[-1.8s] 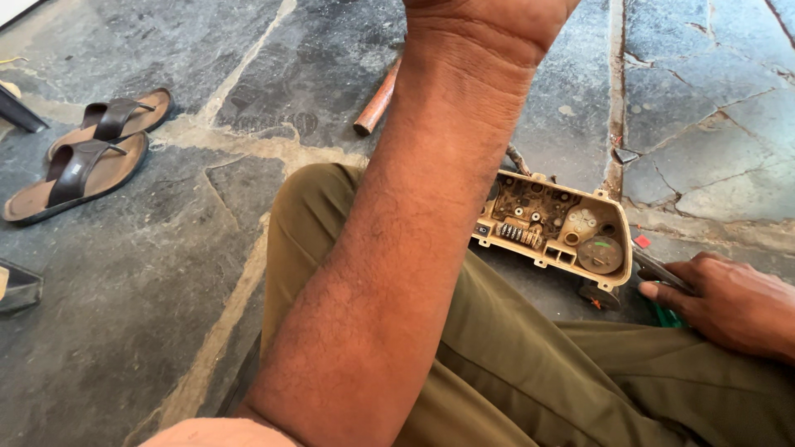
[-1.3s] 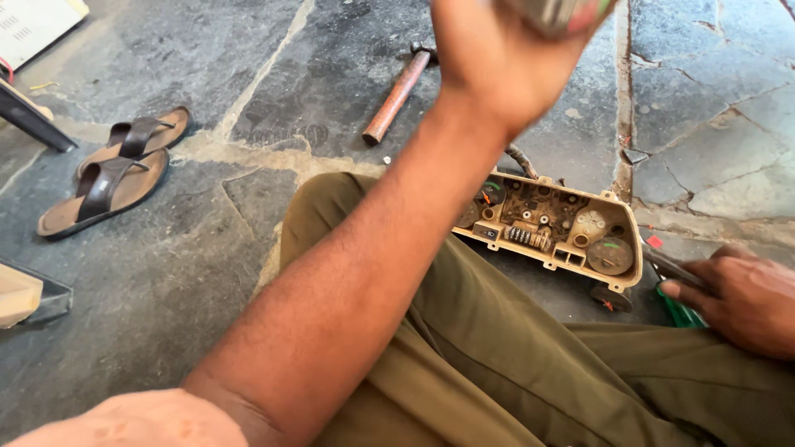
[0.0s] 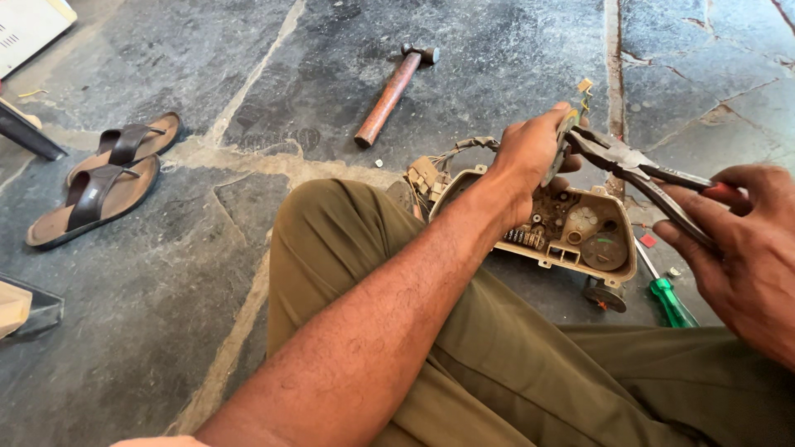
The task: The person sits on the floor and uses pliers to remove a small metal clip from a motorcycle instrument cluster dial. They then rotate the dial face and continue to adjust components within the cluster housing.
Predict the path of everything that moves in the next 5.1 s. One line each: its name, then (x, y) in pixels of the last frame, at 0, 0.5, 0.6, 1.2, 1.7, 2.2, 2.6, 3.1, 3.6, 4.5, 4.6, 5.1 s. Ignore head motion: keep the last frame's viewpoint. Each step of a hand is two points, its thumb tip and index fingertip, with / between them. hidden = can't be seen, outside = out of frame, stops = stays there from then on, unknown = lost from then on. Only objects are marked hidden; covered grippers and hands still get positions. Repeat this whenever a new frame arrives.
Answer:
round gauge dial with green rim: (562, 147) (575, 131) (576, 130) (580, 122) (582, 122) (535, 112) (555, 124) (567, 131) (548, 133) (553, 125) (550, 125) (558, 134)
pliers with red handle: (646, 174) (652, 170) (652, 170) (655, 183) (674, 161) (654, 173) (620, 193) (627, 191) (608, 193) (620, 194) (625, 184) (643, 159)
left hand: (563, 108)/(587, 127) (579, 108)/(596, 127) (580, 110)/(596, 128) (583, 103)/(600, 111) (563, 64)/(581, 80) (504, 61)/(562, 81) (534, 70)/(583, 99) (557, 80)/(593, 121) (533, 85)/(569, 121) (533, 68)/(582, 97) (527, 69)/(578, 92) (555, 76)/(588, 113)
right hand: (665, 226)/(664, 184) (672, 221)/(683, 189) (667, 227)/(687, 208) (659, 234)/(666, 244) (669, 211)/(668, 191) (662, 222)/(663, 196) (643, 240)/(650, 207) (647, 236)/(659, 192) (648, 243)/(644, 199) (643, 240)/(661, 220) (649, 234)/(670, 208) (666, 211)/(685, 178)

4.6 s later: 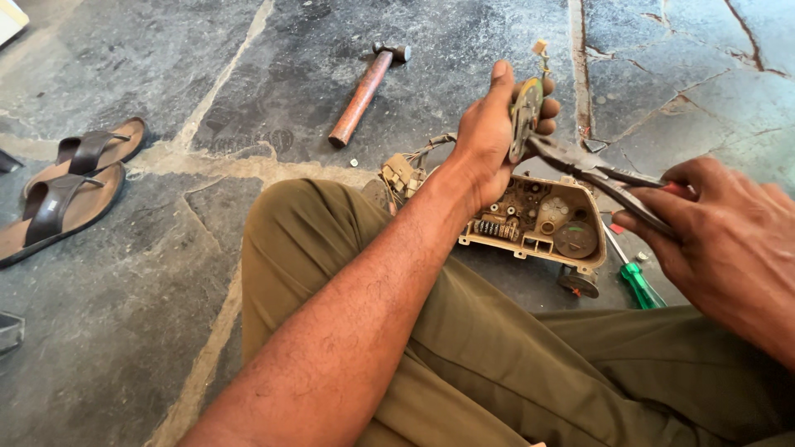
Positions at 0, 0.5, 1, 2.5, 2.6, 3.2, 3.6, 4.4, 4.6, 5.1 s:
round gauge dial with green rim: (525, 119) (534, 128) (548, 120) (540, 126) (541, 130) (530, 130) (535, 144) (591, 173) (603, 198) (557, 145)
pliers with red handle: (599, 176) (618, 147) (619, 149) (622, 167) (624, 158) (638, 163) (638, 176) (643, 227) (666, 255) (666, 255)
left hand: (502, 64)/(552, 87) (529, 71)/(562, 107) (544, 85)/(564, 117) (540, 79)/(568, 109) (544, 76)/(568, 110) (514, 66)/(543, 105) (499, 86)/(549, 113) (582, 163)/(592, 156) (596, 190)/(610, 180) (563, 117)/(561, 139)
right hand: (623, 225)/(642, 199) (638, 201)/(655, 169) (638, 206)/(655, 170) (632, 208)/(643, 205) (635, 200)/(648, 199) (644, 204)/(663, 204) (641, 213)/(667, 225) (637, 255)/(673, 239) (686, 160)/(663, 165) (596, 165)/(594, 168)

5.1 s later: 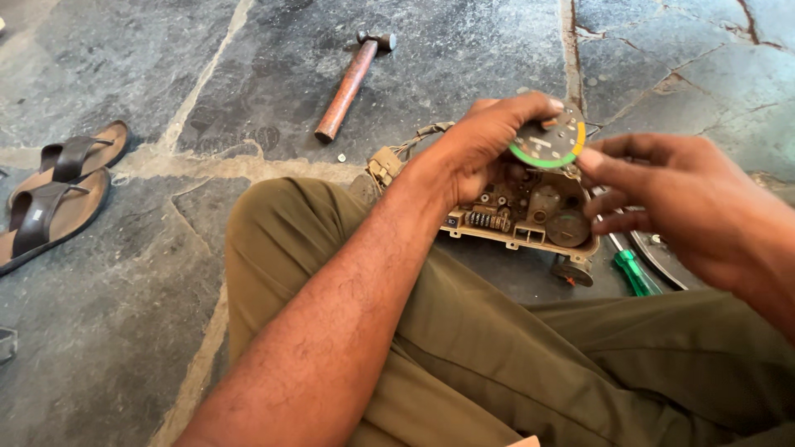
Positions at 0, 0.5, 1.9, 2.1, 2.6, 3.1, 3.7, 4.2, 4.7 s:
round gauge dial with green rim: (548, 134) (547, 135) (535, 96) (543, 93) (566, 114) (548, 115) (559, 123) (560, 130) (560, 130)
small gauge needle cap: (549, 123) (549, 123) (549, 123) (549, 123) (549, 123) (549, 123) (567, 127) (572, 133) (570, 136)
left hand: (553, 104)/(552, 127) (543, 63)/(562, 122) (510, 89)/(527, 104) (515, 97)/(535, 110) (538, 104)/(559, 116) (535, 77)/(554, 105) (553, 91)/(566, 115) (562, 102)/(573, 86) (565, 103)/(580, 104)
right hand: (589, 154)/(588, 156) (567, 143)/(555, 153) (528, 189)/(583, 97) (537, 178)/(596, 99) (552, 162)/(609, 83) (542, 164)/(597, 83) (566, 144)/(584, 113) (572, 145)/(588, 127) (567, 149)/(590, 131)

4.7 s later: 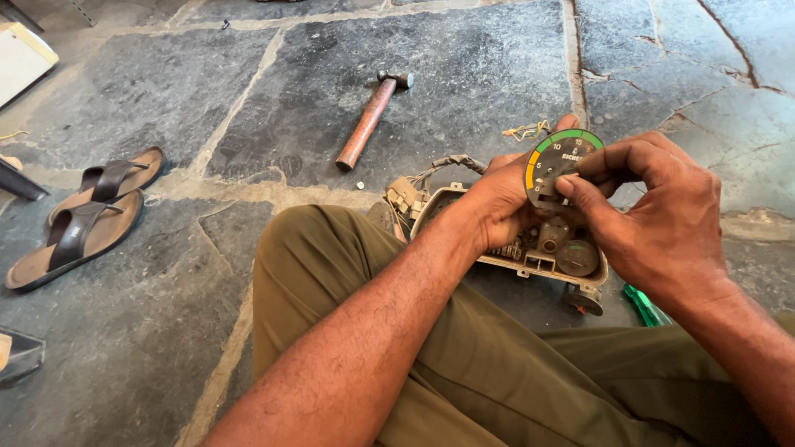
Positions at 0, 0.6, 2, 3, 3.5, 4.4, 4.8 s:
round gauge dial with green rim: (563, 166) (563, 164) (559, 152) (570, 141) (592, 124) (596, 120) (590, 127)
small gauge needle cap: (571, 174) (570, 169) (616, 139) (635, 125) (652, 123) (634, 119) (627, 119)
left hand: (566, 143)/(582, 143) (564, 145)/(569, 122) (544, 118)/(561, 144) (540, 124)/(565, 139) (565, 139)/(583, 115) (562, 134)/(581, 106) (551, 118)/(582, 141)
right hand: (568, 186)/(590, 171) (569, 179)/(583, 162) (636, 136)/(621, 144) (650, 129)/(643, 132) (669, 121)/(656, 130) (631, 139)/(645, 117) (634, 134)/(637, 115)

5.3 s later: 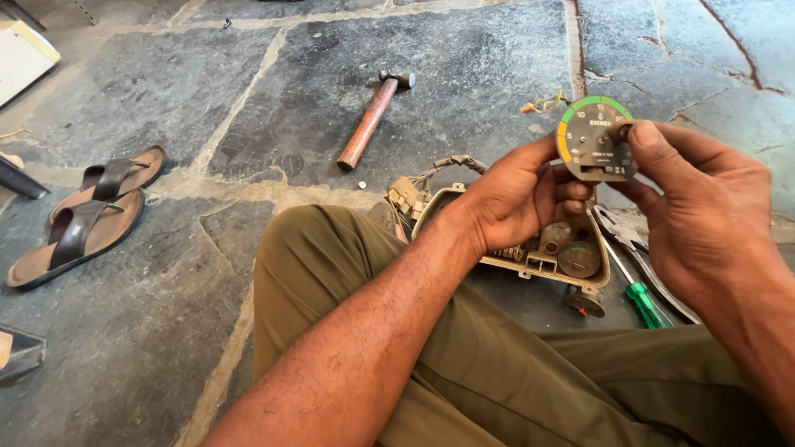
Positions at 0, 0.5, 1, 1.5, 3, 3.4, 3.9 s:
round gauge dial with green rim: (598, 138) (600, 141) (598, 139) (597, 139) (589, 161) (589, 167) (586, 175)
small gauge needle cap: (624, 132) (616, 133) (612, 136) (608, 141) (601, 160) (596, 164) hidden
left hand: (567, 125)/(595, 156) (572, 131)/(598, 156) (571, 129)/(599, 159) (571, 131)/(599, 155) (583, 161)/(598, 166) (579, 162)/(595, 173) (581, 168)/(592, 179)
right hand: (643, 134)/(631, 130) (630, 143)/(628, 130) (621, 152)/(628, 131) (618, 153)/(627, 136) (608, 173)/(615, 150) (602, 178)/(609, 158) (590, 188)/(599, 170)

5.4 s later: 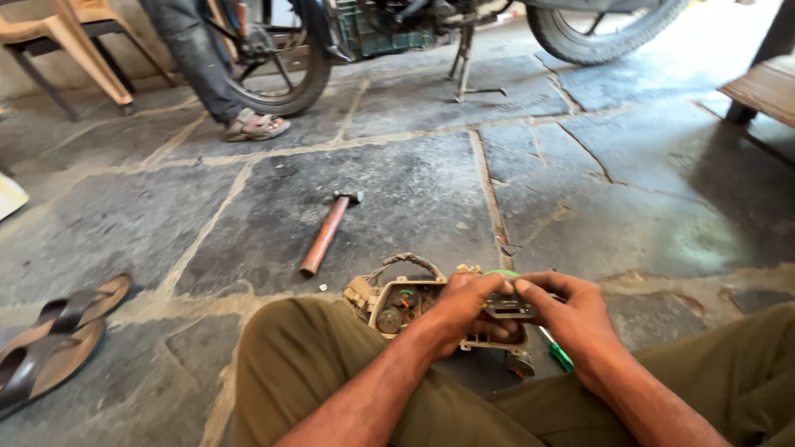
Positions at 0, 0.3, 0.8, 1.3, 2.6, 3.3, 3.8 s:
round gauge dial with green rim: (504, 293) (509, 289) (508, 285) (509, 281) (507, 273) (509, 275) (512, 278)
left hand: (503, 282)/(516, 290) (508, 280)/(522, 290) (506, 274)/(520, 287) (508, 271)/(525, 279) (457, 226)/(526, 265) (464, 226)/(526, 266) (473, 229)/(527, 270)
right hand: (524, 286)/(517, 285) (527, 283)/(520, 282) (525, 282)/(526, 281) (526, 279)/(528, 278) (530, 270)/(525, 250) (520, 281)/(513, 268) (527, 263)/(534, 261)

